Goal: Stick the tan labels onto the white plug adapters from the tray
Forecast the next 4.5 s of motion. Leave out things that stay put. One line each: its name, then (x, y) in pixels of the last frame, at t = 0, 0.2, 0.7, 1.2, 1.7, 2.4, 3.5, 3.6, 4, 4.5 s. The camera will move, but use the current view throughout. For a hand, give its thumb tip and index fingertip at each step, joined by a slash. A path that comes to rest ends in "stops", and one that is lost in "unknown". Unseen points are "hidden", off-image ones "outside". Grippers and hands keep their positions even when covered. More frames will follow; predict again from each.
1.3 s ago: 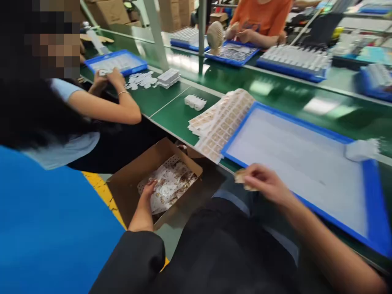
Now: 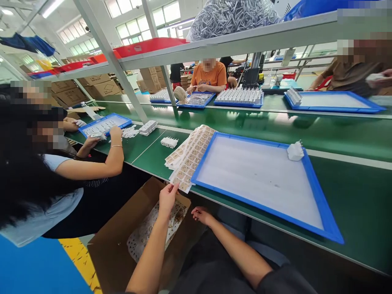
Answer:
two-column strip of tan labels: (192, 158) (190, 159) (182, 168) (187, 171) (202, 178) (254, 154) (251, 160) (250, 157) (245, 160) (252, 169)
white plug adapter: (295, 154) (295, 154) (295, 154) (295, 154) (295, 154) (295, 154) (295, 154) (295, 154) (295, 154) (285, 154)
small tan label: hidden hidden hidden hidden hidden hidden hidden hidden (287, 162) (316, 155)
left hand: (179, 181)/(179, 190) (171, 184)/(173, 193) (156, 195)/(157, 187) (172, 207)/(164, 197) (192, 203)/(185, 195) (268, 163)/(271, 155) (283, 163)/(277, 170) (283, 163)/(277, 170) (276, 164)/(273, 169) (304, 158)/(316, 158)
right hand: (189, 213)/(189, 211) (191, 212)/(191, 209) (191, 222)/(191, 218) (185, 215)/(183, 203) (234, 182)/(225, 176) (288, 164)/(279, 160) (286, 167)/(281, 164) (286, 167)/(282, 165) (296, 162)/(295, 162) (329, 152)/(327, 154)

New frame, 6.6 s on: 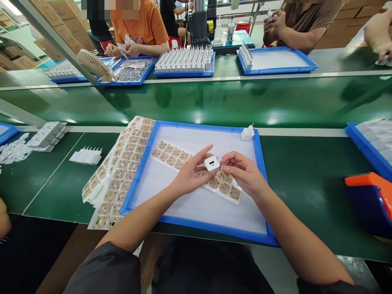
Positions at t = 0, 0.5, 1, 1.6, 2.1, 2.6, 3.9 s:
white plug adapter: (211, 164) (212, 160) (215, 165) (215, 165) (216, 166) (216, 166) (137, 145)
small tan label: (222, 168) (219, 170) (219, 164) (219, 165) (218, 166) (217, 168) (201, 200)
left hand: (215, 173)/(214, 148) (215, 170)/(213, 150) (215, 173)/(217, 157) (215, 173)/(218, 159) (216, 173)/(218, 160) (216, 172)/(212, 167) (151, 148)/(142, 128)
right hand: (222, 167)/(221, 163) (222, 171)/(221, 167) (225, 160)/(230, 157) (224, 162)/(227, 158) (222, 164)/(224, 158) (219, 168)/(216, 161) (202, 200)/(199, 194)

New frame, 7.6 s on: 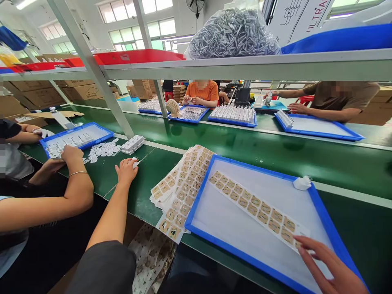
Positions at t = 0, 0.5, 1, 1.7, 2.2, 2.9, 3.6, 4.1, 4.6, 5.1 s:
two-column strip of tan labels: (257, 208) (252, 209) (264, 217) (257, 203) (254, 203) (258, 205) (257, 212) (249, 204) stops
white plug adapter: (302, 183) (302, 183) (302, 183) (302, 183) (302, 183) (302, 183) (302, 183) (308, 190) (279, 197) (242, 223)
small tan label: hidden hidden hidden hidden (269, 236) (271, 235) (293, 245) (296, 251) (289, 248) (259, 274)
left hand: (137, 167)/(138, 161) (202, 195)/(205, 184) (247, 243)/(250, 231) (267, 236)/(250, 220) (271, 234)/(254, 216) (272, 236)/(258, 217) (261, 235)/(248, 218) (309, 194)/(318, 178) (297, 212)/(292, 195) (244, 227)/(236, 206)
right hand: (301, 249)/(294, 236) (284, 233)/(287, 223) (295, 240)/(295, 234) (284, 225)/(277, 212) (274, 239)/(272, 233) (276, 242)/(272, 237) (308, 255)/(305, 253) (311, 259)/(306, 256) (303, 256)/(299, 252) (273, 265)/(273, 267)

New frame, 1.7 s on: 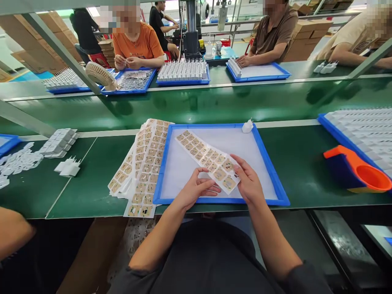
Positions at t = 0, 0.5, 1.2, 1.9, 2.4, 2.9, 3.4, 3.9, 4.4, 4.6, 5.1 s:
two-column strip of tan labels: (208, 157) (202, 158) (204, 158) (205, 164) (199, 160) stops
white plug adapter: (247, 127) (247, 127) (247, 127) (247, 127) (253, 130) (224, 145) (198, 178) (204, 188) stops
small tan label: hidden (222, 178) (223, 177) (240, 176) (242, 179) (239, 179) (210, 211) (210, 192) (208, 189) stops
left hand: (218, 180)/(208, 172) (221, 177)/(211, 168) (223, 178)/(214, 167) (217, 180)/(208, 170) (253, 133)/(259, 117) (236, 152)/(233, 140) (196, 182)/(192, 166) (204, 196)/(200, 183) stops
right hand: (232, 165)/(229, 156) (226, 178)/(224, 175) (227, 180)/(224, 178) (248, 179)/(247, 178) (251, 181)/(248, 179) (247, 180)/(245, 178) (220, 200)/(220, 201) (217, 188)/(218, 186) (213, 183)/(215, 181) stops

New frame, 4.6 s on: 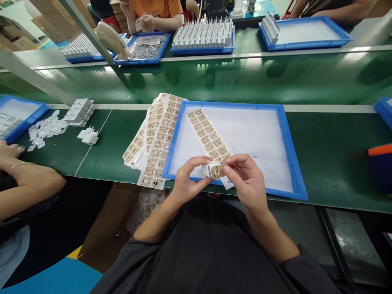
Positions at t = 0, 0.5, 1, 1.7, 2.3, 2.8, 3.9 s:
two-column strip of tan labels: (209, 140) (209, 140) (209, 140) (209, 140) (209, 140) (209, 140) (214, 151)
white plug adapter: (213, 169) (212, 169) (210, 168) (212, 169) (190, 163) (96, 178) hidden
small tan label: (217, 171) (216, 169) (212, 169) (217, 175) (196, 197) hidden hidden
left hand: (213, 177)/(210, 163) (213, 176)/(211, 163) (212, 174)/(207, 163) (213, 174)/(210, 178) (198, 170)/(186, 160) (114, 174)/(101, 172) (204, 174)/(213, 158)
right hand: (225, 166)/(227, 164) (223, 166)/(225, 162) (214, 169)/(217, 157) (219, 168)/(216, 166) (202, 187)/(199, 189) (147, 204)/(145, 202) (233, 191)/(228, 186)

